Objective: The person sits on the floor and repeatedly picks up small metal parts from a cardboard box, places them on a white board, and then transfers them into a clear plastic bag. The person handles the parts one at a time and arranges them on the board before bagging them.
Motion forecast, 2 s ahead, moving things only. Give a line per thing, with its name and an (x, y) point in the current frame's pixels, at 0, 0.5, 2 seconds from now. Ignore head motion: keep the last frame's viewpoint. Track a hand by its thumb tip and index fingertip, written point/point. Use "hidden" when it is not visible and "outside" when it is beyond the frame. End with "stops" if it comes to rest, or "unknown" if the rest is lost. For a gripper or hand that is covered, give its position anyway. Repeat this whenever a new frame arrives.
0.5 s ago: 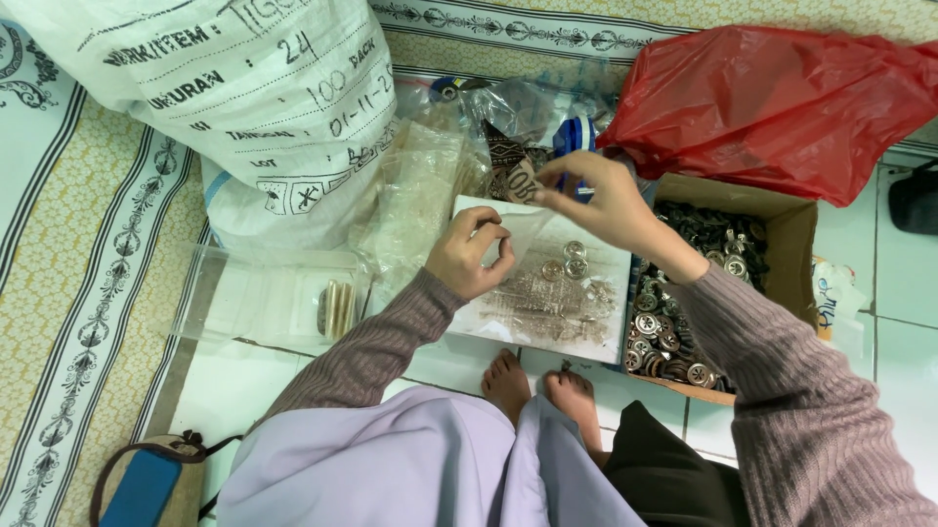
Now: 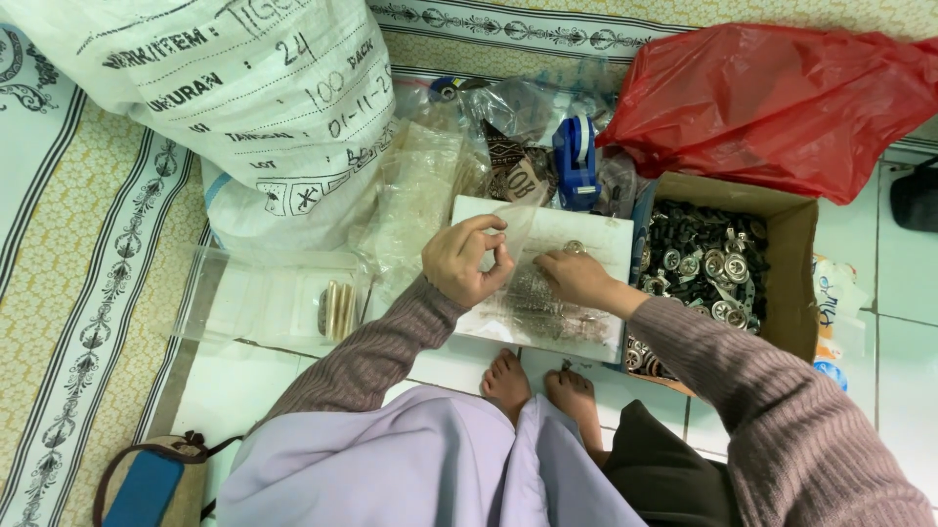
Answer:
small clear plastic bag: (511, 234) (522, 237) (534, 247)
round silver metal parts: (554, 263) (562, 269) (574, 257)
left hand: (498, 242)/(500, 248) (514, 245)/(514, 244) (514, 252)/(514, 252)
right hand: (547, 279)/(538, 265) (558, 285)/(554, 270) (579, 279)/(571, 244)

